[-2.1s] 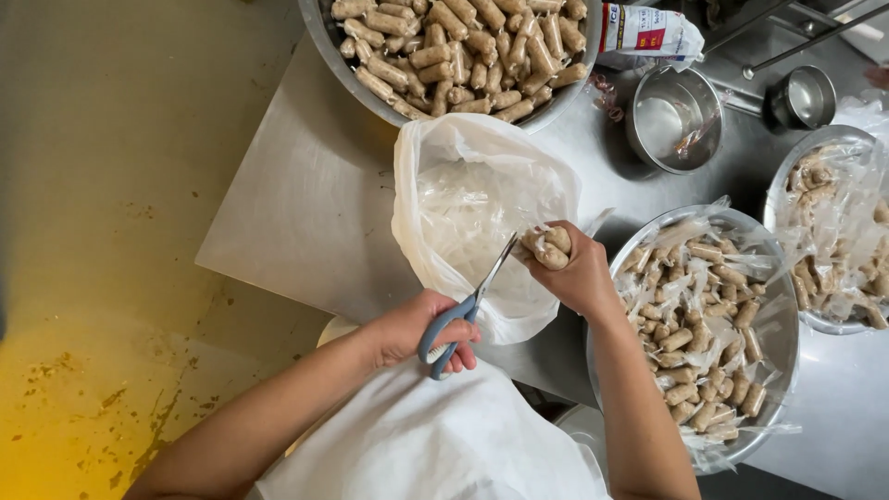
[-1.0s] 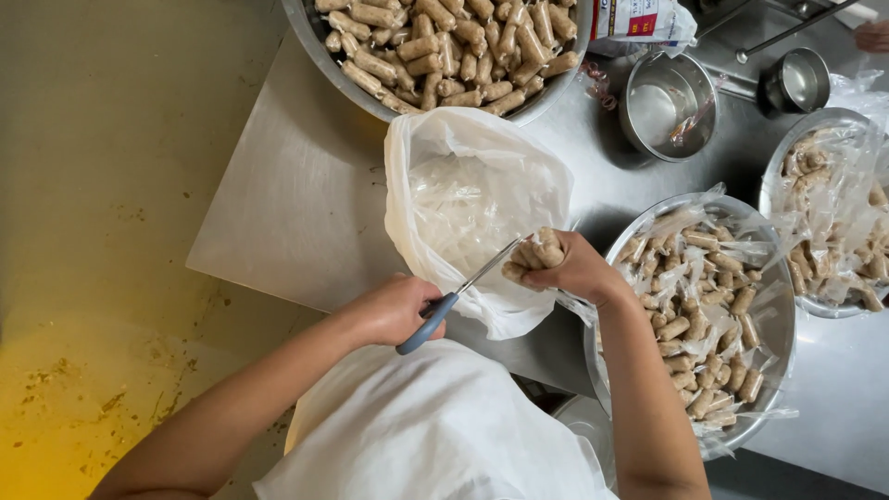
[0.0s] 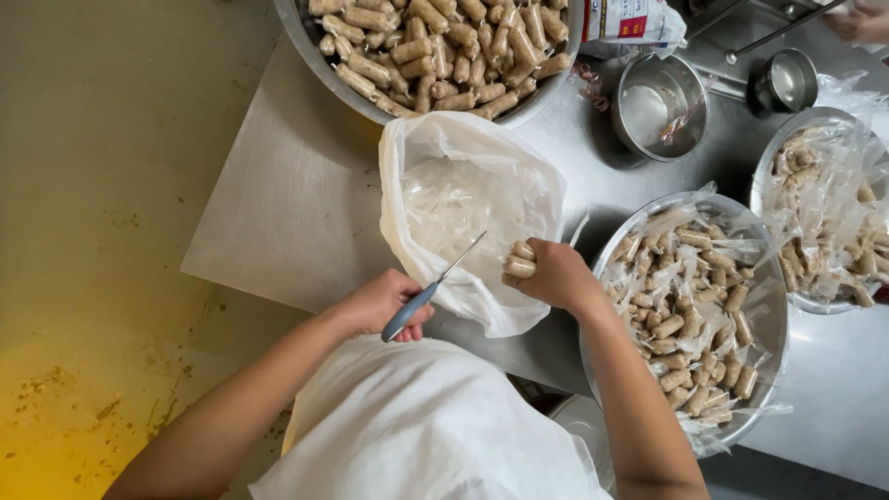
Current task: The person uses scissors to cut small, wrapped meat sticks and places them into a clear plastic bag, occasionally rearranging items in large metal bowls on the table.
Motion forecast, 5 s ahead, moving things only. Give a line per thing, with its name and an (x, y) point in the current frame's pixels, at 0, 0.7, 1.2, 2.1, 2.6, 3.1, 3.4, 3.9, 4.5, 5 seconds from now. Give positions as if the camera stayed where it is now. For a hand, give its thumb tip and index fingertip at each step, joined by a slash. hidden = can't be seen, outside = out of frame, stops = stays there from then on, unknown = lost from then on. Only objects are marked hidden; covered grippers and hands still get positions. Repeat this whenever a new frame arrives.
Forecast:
blue-handled scissors: (432, 289) (442, 300) (443, 302) (514, 313) (502, 306) (500, 310) (500, 309) stops
bunch of wrapped meat sticks: (522, 261) (517, 264) (514, 265) (595, 206) (582, 206) (580, 209) (574, 216) (571, 220) (579, 218) (580, 218)
left hand: (433, 314)/(427, 318) (440, 332)/(440, 327) (440, 334)/(441, 328) (529, 336)/(522, 343) (517, 331)/(504, 340) (510, 342)/(503, 346) (513, 337)/(504, 343) (509, 338)/(506, 343) (508, 335)/(509, 343) (501, 336)/(506, 344)
right hand: (522, 289)/(520, 265) (503, 290)/(517, 270) (499, 293)/(513, 271) (598, 199)/(584, 189) (582, 198)/(573, 194) (577, 200)/(571, 195) (568, 208)/(563, 202) (561, 214)/(561, 205) (583, 212)/(574, 207) (589, 213)/(575, 209)

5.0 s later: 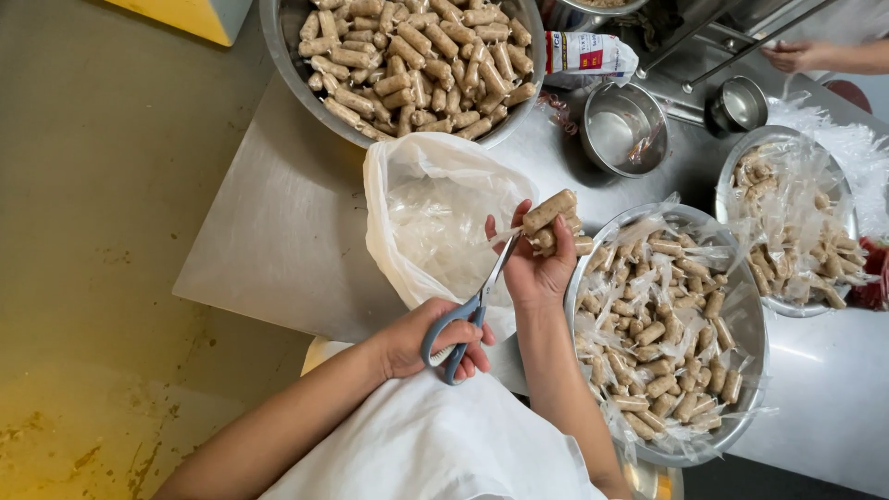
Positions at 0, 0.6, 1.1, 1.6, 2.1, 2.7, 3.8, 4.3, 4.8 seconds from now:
blue-handled scissors: (475, 306) (476, 306) (442, 315) (446, 307) (458, 305) (459, 307) (453, 307) (447, 304) (445, 291)
bunch of wrapped meat sticks: (553, 222) (551, 229) (565, 67) hidden hidden hidden hidden hidden hidden
bunch of wrapped meat sticks: hidden hidden hidden hidden (641, 260) (643, 319) (631, 316) (592, 288) (636, 240)
left hand: (482, 333)/(488, 342) (486, 337)/(487, 344) (449, 340)/(453, 351) (452, 332)/(453, 342) (464, 331)/(465, 341) (465, 333)/(468, 342) (462, 334)/(463, 342) (457, 329)/(458, 337) (454, 315)/(457, 324)
right hand: (560, 215)/(549, 215) (556, 222)/(545, 221) (620, 100)/(617, 101) (596, 251)/(592, 261) (630, 265)/(631, 260) (629, 306)/(637, 313) (613, 332)/(629, 317) (579, 306)/(592, 293) (625, 240)/(636, 241)

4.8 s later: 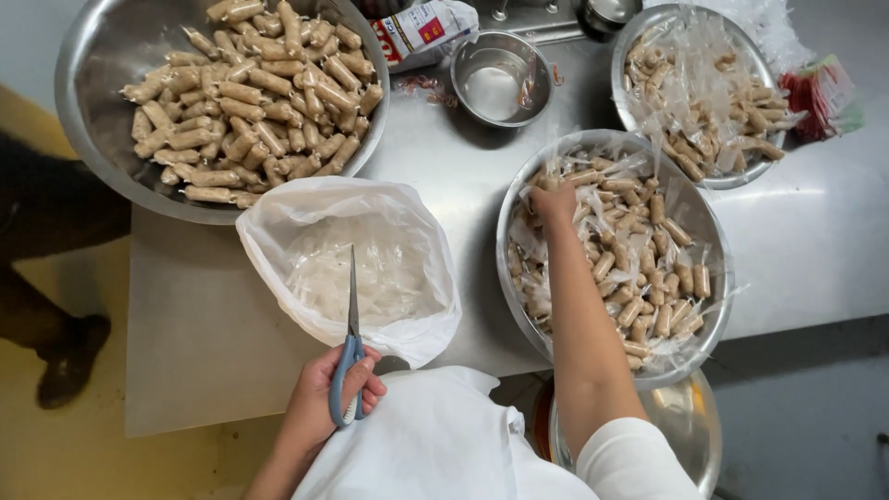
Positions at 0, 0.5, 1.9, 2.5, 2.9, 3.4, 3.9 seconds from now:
blue-handled scissors: (353, 339) (363, 327) (375, 369) (357, 378) (352, 377) (361, 373) (350, 372)
bunch of wrapped meat sticks: (547, 187) (550, 173) (436, 270) (409, 292) (402, 299) (400, 313) (400, 306)
left hand: (369, 358)/(380, 363) (382, 347)/(386, 355) (384, 410)/(367, 402) (365, 412)/(355, 414) (364, 410)/(351, 410) (366, 406)/(350, 405) (360, 403)/(357, 401)
right hand: (536, 193)/(550, 187) (534, 166)/(543, 173) (416, 304)/(425, 268) (406, 314)/(401, 268) (415, 308)/(397, 254) (418, 313)/(381, 257) (422, 312)/(385, 255)

